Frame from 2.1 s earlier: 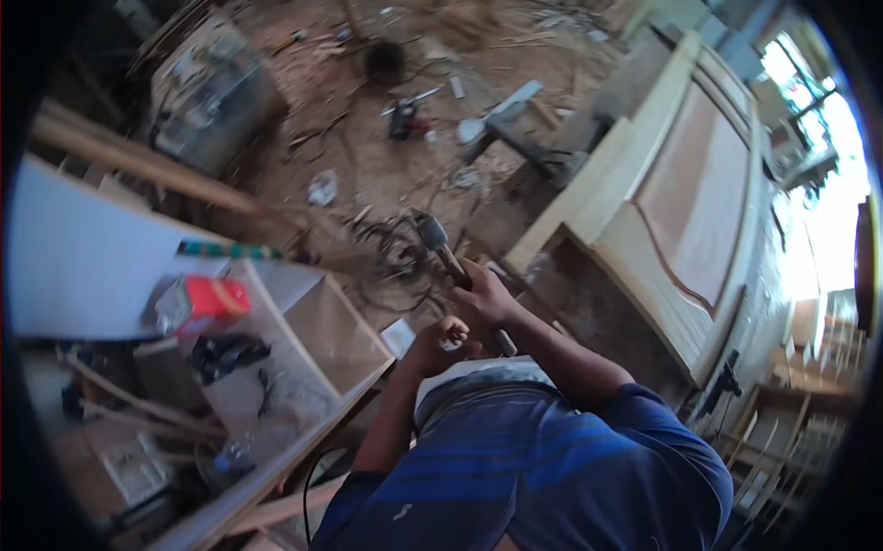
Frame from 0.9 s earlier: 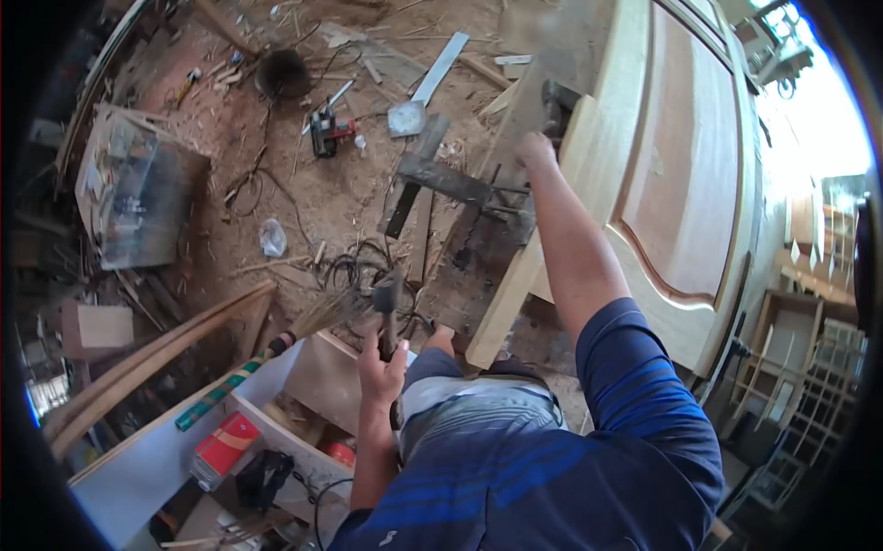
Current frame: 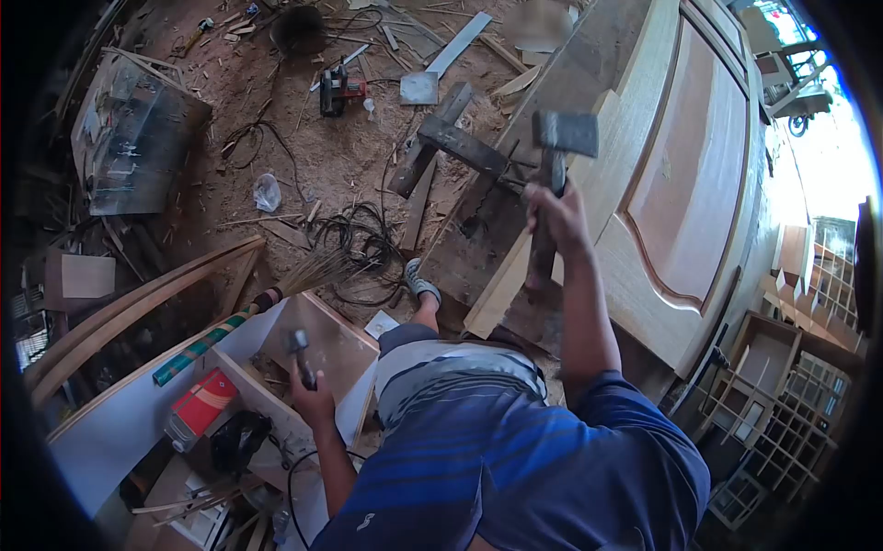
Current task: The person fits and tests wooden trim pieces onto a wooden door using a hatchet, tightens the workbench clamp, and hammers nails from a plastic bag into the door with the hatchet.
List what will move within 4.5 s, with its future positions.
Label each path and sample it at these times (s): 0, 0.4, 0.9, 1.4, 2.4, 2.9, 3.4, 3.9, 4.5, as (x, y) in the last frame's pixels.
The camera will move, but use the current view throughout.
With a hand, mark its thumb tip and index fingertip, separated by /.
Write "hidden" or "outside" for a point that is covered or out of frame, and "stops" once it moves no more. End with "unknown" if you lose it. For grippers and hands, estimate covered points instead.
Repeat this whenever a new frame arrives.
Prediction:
small hammer with wooden handle: (305, 368) (288, 440) (318, 445) (385, 486) hidden hidden hidden hidden hidden
hatchet with wooden handle: (553, 172) (600, 283) (659, 348) (690, 366) (654, 314) (659, 316) (623, 326) (572, 363) (635, 362)
left hand: (319, 375)/(295, 361) (287, 424)/(272, 431) (294, 423)/(283, 436) (546, 236)/(516, 235) (549, 227)/(520, 232) (563, 249)/(534, 247) (563, 249)/(539, 241) stops
right hand: (532, 188)/(536, 182) (531, 274)/(534, 260) (572, 309)/(574, 293) (576, 320)/(595, 288) (583, 315)/(597, 308) (600, 321)/(610, 317) (591, 343)/(604, 335) (573, 374)/(574, 356) (594, 355)/(605, 339)

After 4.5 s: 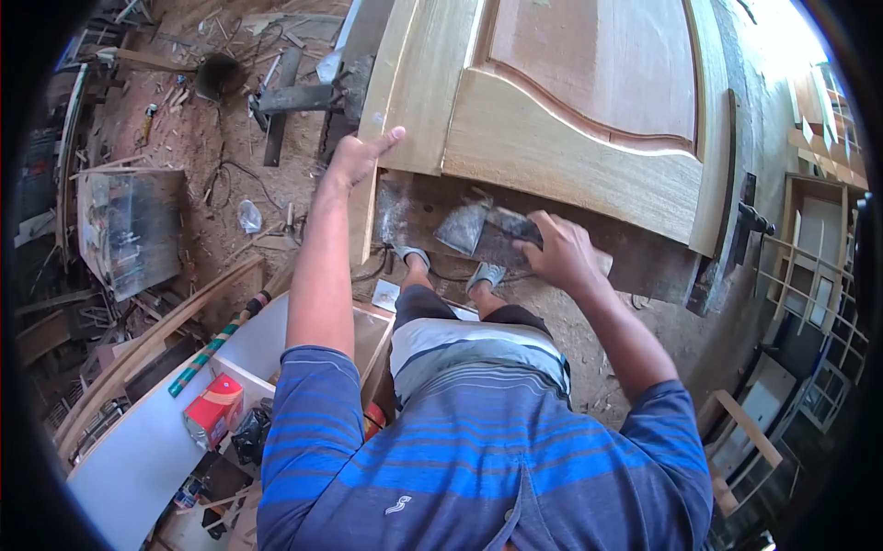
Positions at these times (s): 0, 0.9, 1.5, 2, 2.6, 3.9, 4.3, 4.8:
hatchet with wooden handle: (504, 229) (587, 275) (643, 301) (654, 271) (653, 246) (645, 257) (497, 229) (424, 200)
left hand: (401, 132)/(388, 137) (535, 203)/(599, 154) (544, 202)/(606, 162) (543, 202)/(606, 162) (545, 201)/(605, 161) (551, 205)/(607, 163) (519, 167)/(559, 136) (506, 150)/(550, 124)
right hand: (521, 246)/(533, 221) (573, 261)/(576, 262) (649, 290)/(639, 287) (662, 266)/(648, 264) (659, 235)/(645, 234) (647, 239)/(636, 241) (488, 200)/(487, 208) (409, 170)/(411, 183)

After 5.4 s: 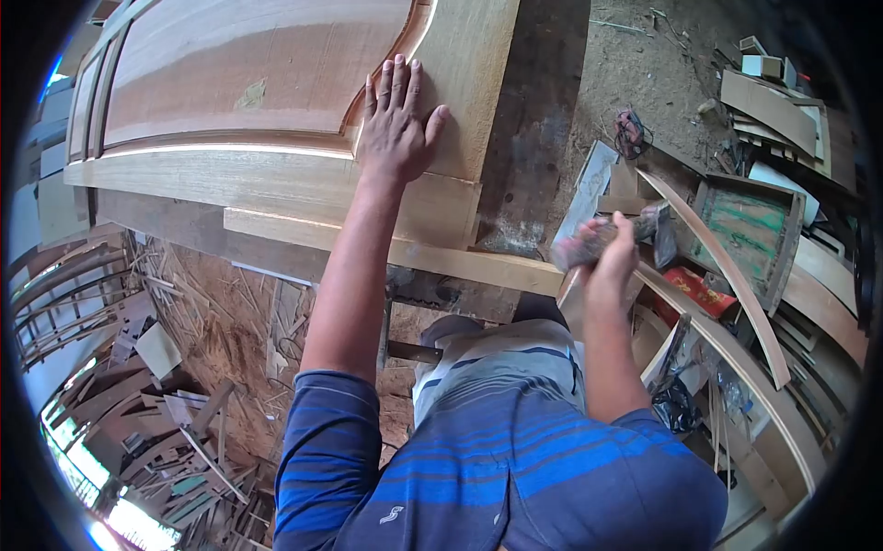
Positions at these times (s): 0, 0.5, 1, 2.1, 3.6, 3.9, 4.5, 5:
hatchet with wooden handle: (621, 236) (574, 223) (516, 202) (602, 6) (352, 384) (332, 450) (281, 430) (275, 352)
left hand: (445, 108)/(412, 60) (443, 106)/(412, 60) (443, 104)/(414, 60) (441, 88)/(409, 56) (339, 407)/(331, 379) (331, 467)/(325, 454) (277, 437)/(276, 428) (266, 358)/(273, 357)
right hand: (596, 212)/(586, 221) (545, 210)/(541, 221) (489, 210)/(491, 215) outside (394, 398)/(379, 382) (361, 459)/(347, 437) (274, 352)/(277, 349) (282, 204)/(282, 193)

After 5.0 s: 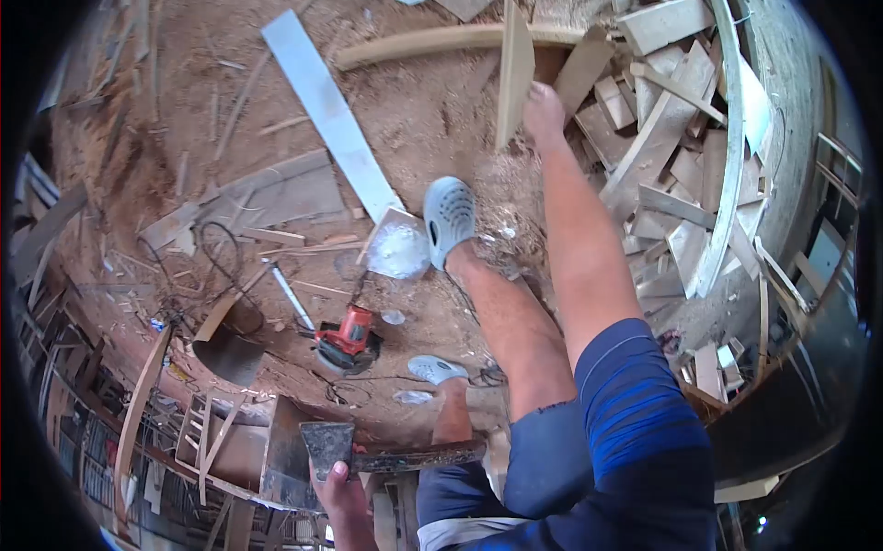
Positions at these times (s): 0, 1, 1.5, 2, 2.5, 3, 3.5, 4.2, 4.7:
hatchet with wooden handle: (366, 455) (306, 407) (375, 540) (327, 434) (355, 357) outside outside outside (673, 508)
curved wooden offcut with pointed ends: (515, 74) (515, 69) (515, 69) (514, 53) (471, 68) outside outside outside (728, 481)
left hand: (339, 468)/(326, 439) (284, 421)/(282, 391) outside/(310, 513) (290, 451)/(280, 403) (323, 371)/(305, 321) outside outside outside (719, 495)/(738, 480)
right hand: (529, 100)/(542, 86) (616, 111)/(623, 103) (617, 174)/(626, 152) (476, 91)/(507, 69) (459, 63)/(486, 38) outside outside outside (657, 522)/(661, 513)

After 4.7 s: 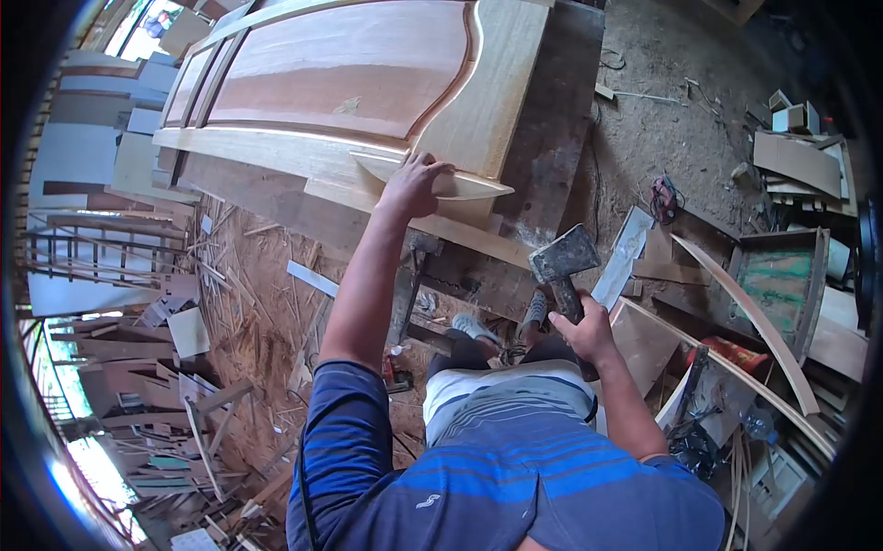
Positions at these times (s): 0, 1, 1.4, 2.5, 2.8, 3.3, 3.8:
hatchet with wooden handle: (566, 278) (471, 205) (470, 204) (504, 222) (482, 219) (435, 213) (447, 210)
curved wooden offcut with pointed ends: (439, 183) (403, 186) (402, 186) (450, 160) (413, 191) (400, 195) (401, 191)
left hand: (428, 200)/(449, 162) (399, 165)/(393, 170) (404, 198)/(400, 164) (448, 145)/(435, 127) (413, 184)/(405, 175) (399, 177)/(398, 173) (398, 177)/(397, 174)
right hand: (553, 315)/(563, 302) (445, 229)/(460, 210) (462, 233)/(476, 215) (494, 248)/(511, 231) (474, 247)/(490, 228) (438, 234)/(457, 217) (456, 234)/(469, 213)

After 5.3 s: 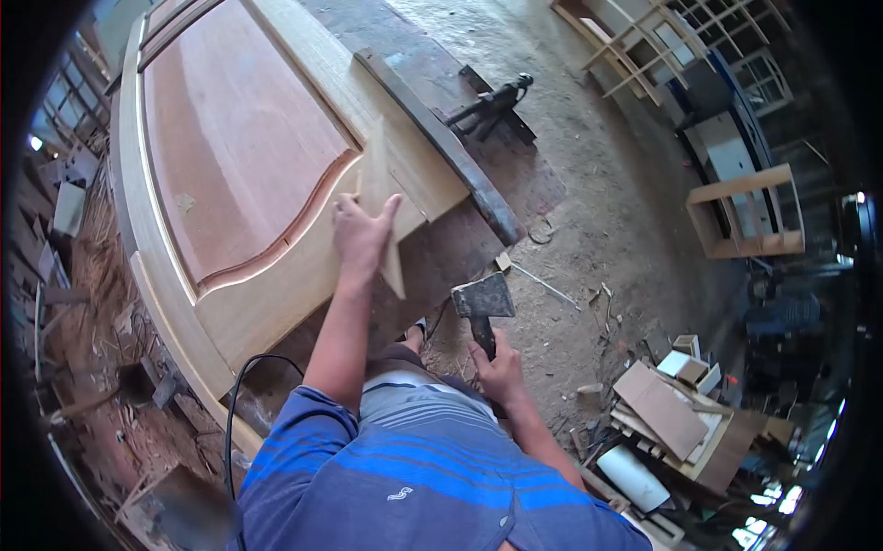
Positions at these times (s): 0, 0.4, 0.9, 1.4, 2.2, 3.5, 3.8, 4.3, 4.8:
hatchet with wooden handle: (481, 317) (495, 199) (487, 93) (460, 122) (446, 142) (446, 144) (445, 143) (464, 118) (440, 128)
curved wooden offcut with pointed ends: (378, 204) (426, 154) (437, 167) (440, 172) (436, 171) (436, 171) (436, 171) (433, 164) (424, 152)
left hand: (394, 201)/(354, 203) (448, 183)/(419, 170) (448, 180)/(424, 183) (451, 185)/(430, 192) (727, 429)/(733, 366) (491, 432)/(486, 433) (423, 384)/(412, 384) (447, 167)/(416, 166) (456, 161)/(417, 164)
right hand: (471, 347)/(482, 336) (497, 229)/(502, 217) (486, 125)/(482, 109) (482, 141)/(480, 128) (473, 155)/(476, 144) (462, 161)/(462, 146) (464, 160)/(464, 146) (476, 135)/(473, 121) (460, 139)/(465, 130)

